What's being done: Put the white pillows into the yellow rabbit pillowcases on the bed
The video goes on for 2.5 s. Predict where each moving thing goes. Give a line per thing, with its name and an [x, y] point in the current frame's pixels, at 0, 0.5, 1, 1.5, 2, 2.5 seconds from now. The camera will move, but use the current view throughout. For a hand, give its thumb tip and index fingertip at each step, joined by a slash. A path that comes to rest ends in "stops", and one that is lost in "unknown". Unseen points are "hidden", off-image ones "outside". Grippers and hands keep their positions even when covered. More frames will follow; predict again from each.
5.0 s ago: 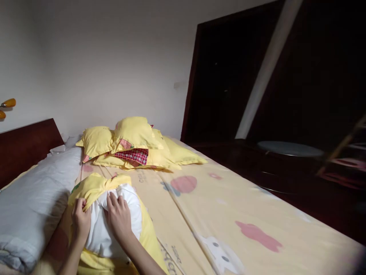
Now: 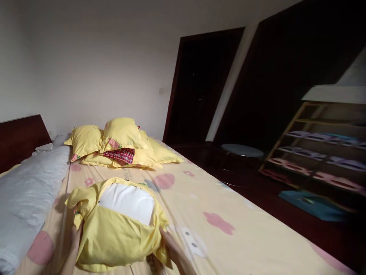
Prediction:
yellow pillowcase: [117, 227] [113, 233] [109, 240] [114, 241] [112, 245] [113, 247]
white pillow: [123, 212] [120, 221] [117, 230] [120, 238] [117, 233] [120, 241]

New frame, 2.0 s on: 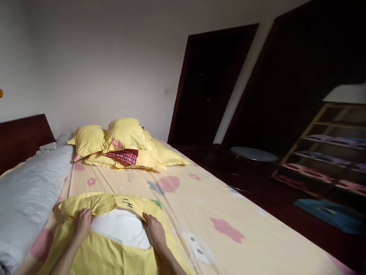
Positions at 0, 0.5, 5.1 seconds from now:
white pillow: [118, 231] [122, 240] [115, 227]
left hand: [87, 212]/[93, 210] [85, 224]/[89, 223] [63, 219]/[64, 214]
right hand: [147, 217]/[143, 211] [159, 237]/[150, 229] [173, 226]/[172, 223]

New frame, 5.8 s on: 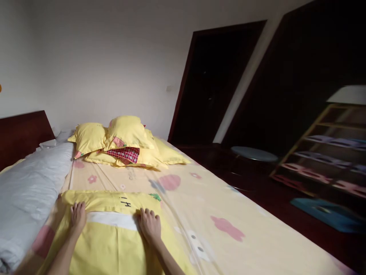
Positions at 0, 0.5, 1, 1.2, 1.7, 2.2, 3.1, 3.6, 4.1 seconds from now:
yellow pillowcase: [113, 238] [112, 245] [112, 244] [114, 247] [112, 253] [112, 248] [116, 241] [117, 246] [116, 247]
white pillow: [113, 225] [113, 235] [112, 232] [115, 236] [115, 252] [115, 242] [116, 225] [117, 233] [115, 228]
left hand: [81, 208]/[86, 204] [78, 226]/[83, 224] [78, 214]/[80, 219] [80, 219]/[82, 222] [79, 232]/[88, 227] [78, 226]/[85, 223] [90, 212]/[89, 216] [100, 222]/[101, 209] [103, 218]/[103, 217]
right hand: [142, 212]/[140, 211] [142, 224]/[141, 224] [133, 207]/[131, 209] [147, 213]/[142, 212] [157, 241]/[144, 229] [153, 238]/[139, 225] [142, 217]/[139, 210] [134, 229]/[130, 212] [121, 221]/[121, 221]

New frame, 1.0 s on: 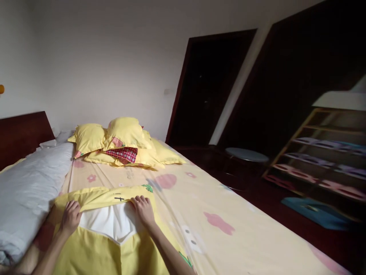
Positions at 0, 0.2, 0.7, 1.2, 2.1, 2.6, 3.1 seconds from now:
yellow pillowcase: [112, 237] [114, 240] [111, 246] [112, 242] [115, 234] [116, 238] [115, 240]
white pillow: [112, 226] [115, 229] [115, 245] [114, 236] [115, 220] [116, 227] [114, 222]
left hand: [80, 209]/[81, 214] [81, 214]/[84, 217] [80, 227]/[89, 222] [80, 222]/[86, 219] [91, 208]/[90, 212] [100, 217]/[102, 205] [103, 213]/[103, 213]
right hand: [132, 204]/[130, 205] [145, 209]/[140, 209] [154, 236]/[143, 225] [150, 233]/[138, 221] [141, 213]/[137, 207] [133, 224]/[129, 209] [121, 216]/[121, 216]

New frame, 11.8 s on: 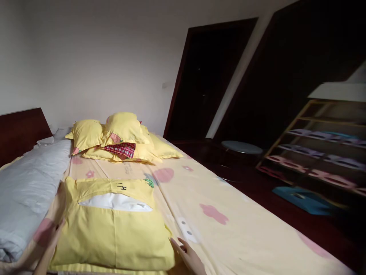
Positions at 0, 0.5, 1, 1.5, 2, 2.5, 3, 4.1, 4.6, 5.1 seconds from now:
yellow pillowcase: hidden [115, 225] [116, 229] [112, 226] [111, 218] stops
white pillow: hidden [114, 205] [114, 210] [112, 212] [114, 204] [115, 205] [114, 209] [116, 205] [96, 210] [96, 211]
right hand: [171, 237]/[174, 242] [175, 226]/[175, 232] unknown

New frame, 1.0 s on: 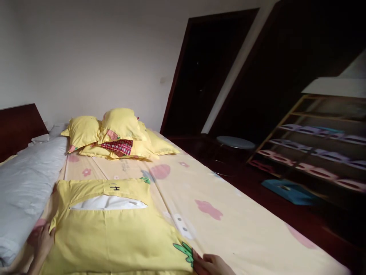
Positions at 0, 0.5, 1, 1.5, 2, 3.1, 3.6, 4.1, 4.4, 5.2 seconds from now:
yellow pillowcase: [112, 229] [108, 227] [107, 219] [107, 218] [107, 221] [108, 218] [107, 219] [108, 219] [109, 219] [107, 224]
white pillow: [110, 210] [108, 212] [110, 204] [111, 206] [110, 209] [112, 205] [91, 211] [91, 212] [106, 210] [100, 217]
left hand: [53, 226]/[53, 228] [97, 221]/[97, 215] [94, 205]/[96, 207] [96, 202]/[98, 205] [95, 206]/[97, 209] [113, 207]/[115, 192] [111, 207]/[111, 197] [108, 207]/[112, 208] [86, 211]/[92, 201] [78, 212]/[84, 215]

